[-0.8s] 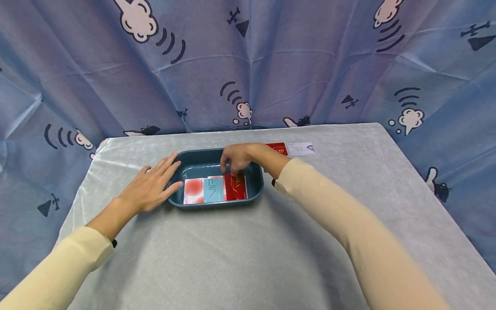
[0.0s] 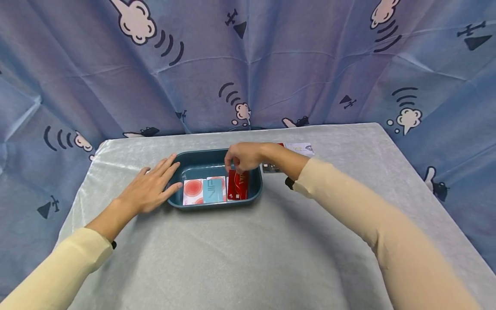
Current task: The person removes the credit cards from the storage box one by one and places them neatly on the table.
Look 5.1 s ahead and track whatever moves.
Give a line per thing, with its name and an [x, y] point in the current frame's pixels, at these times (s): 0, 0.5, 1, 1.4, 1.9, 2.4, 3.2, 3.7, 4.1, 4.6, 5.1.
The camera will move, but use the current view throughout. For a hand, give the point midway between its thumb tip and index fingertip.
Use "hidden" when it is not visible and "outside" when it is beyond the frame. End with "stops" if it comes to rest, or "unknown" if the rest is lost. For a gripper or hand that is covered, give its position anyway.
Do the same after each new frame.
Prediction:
red VIP card: [238, 185] [247, 170] [265, 155] [281, 149] [299, 155] [308, 161] stops
right hand: [242, 173] [259, 157] [278, 144] [297, 140] [311, 148] [322, 154] [323, 158] [323, 160] [322, 158] [288, 148] [255, 151]

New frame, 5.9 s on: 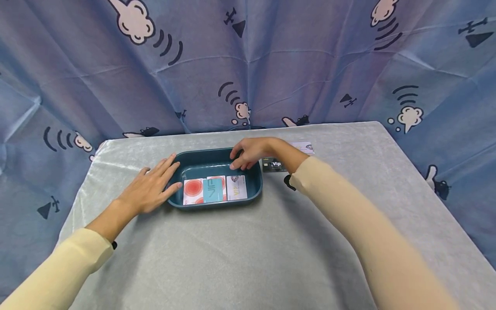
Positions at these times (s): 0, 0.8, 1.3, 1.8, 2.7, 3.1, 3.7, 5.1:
white VIP card: [236, 188] [236, 188] [236, 188] [236, 188] [234, 187] [236, 186] [244, 185] [278, 168]
right hand: [239, 164] [237, 171] [236, 172] [235, 173] [235, 175] [238, 177] [245, 175] [295, 160]

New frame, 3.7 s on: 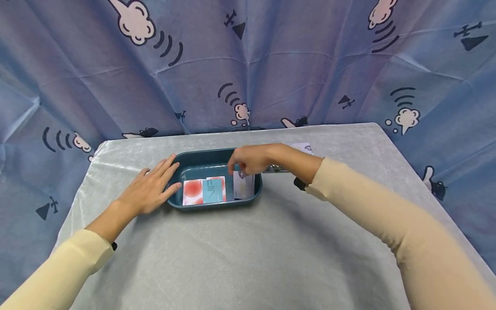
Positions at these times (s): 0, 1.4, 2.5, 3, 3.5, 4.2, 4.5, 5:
white VIP card: [243, 185] [278, 169] [282, 179] [281, 181] [280, 181] stops
right hand: [245, 175] [294, 161] [299, 173] [297, 175] [298, 171] [273, 152] [257, 153] [238, 160]

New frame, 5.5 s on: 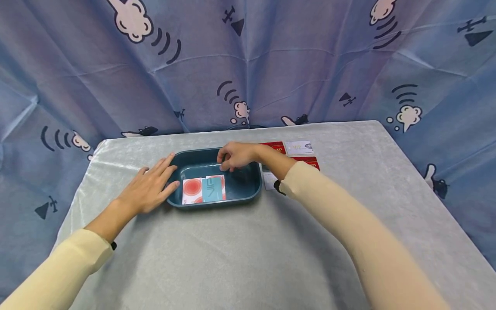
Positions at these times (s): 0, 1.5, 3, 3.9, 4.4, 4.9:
light blue VIP card: [212, 189] [213, 190] [224, 185] [245, 164] [265, 155] [288, 160]
right hand: [229, 167] [216, 178] [232, 171] [263, 154] [284, 146] [307, 151]

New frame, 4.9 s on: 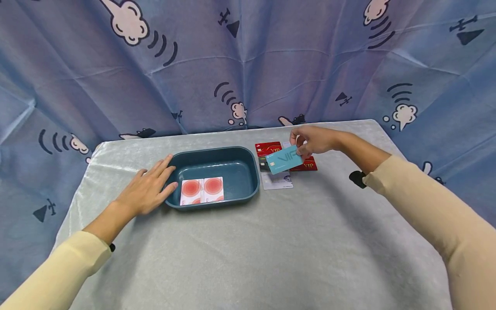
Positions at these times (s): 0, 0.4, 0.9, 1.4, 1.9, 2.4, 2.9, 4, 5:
light blue VIP card: [284, 159] [294, 169] [303, 177] stops
right hand: [304, 151] [313, 161] [322, 170] [326, 172] [323, 171] [299, 153] [261, 151] [226, 166] [217, 174]

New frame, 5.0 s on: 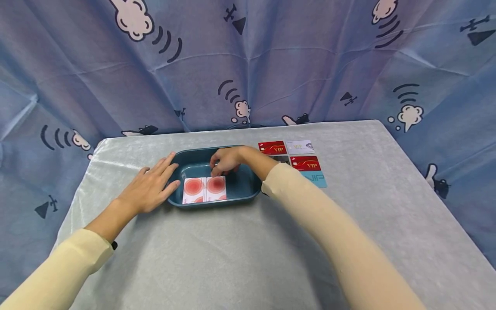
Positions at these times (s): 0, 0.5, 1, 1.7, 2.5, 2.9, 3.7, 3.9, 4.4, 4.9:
white card with red circles: [216, 189] [217, 188] [218, 187] [222, 186] [239, 186] [249, 176] [283, 175] [287, 182] [287, 194] [288, 197]
right hand: [220, 173] [222, 176] [225, 173] [230, 175] [251, 177] [266, 164] [301, 166] [304, 172] [303, 185] [303, 190]

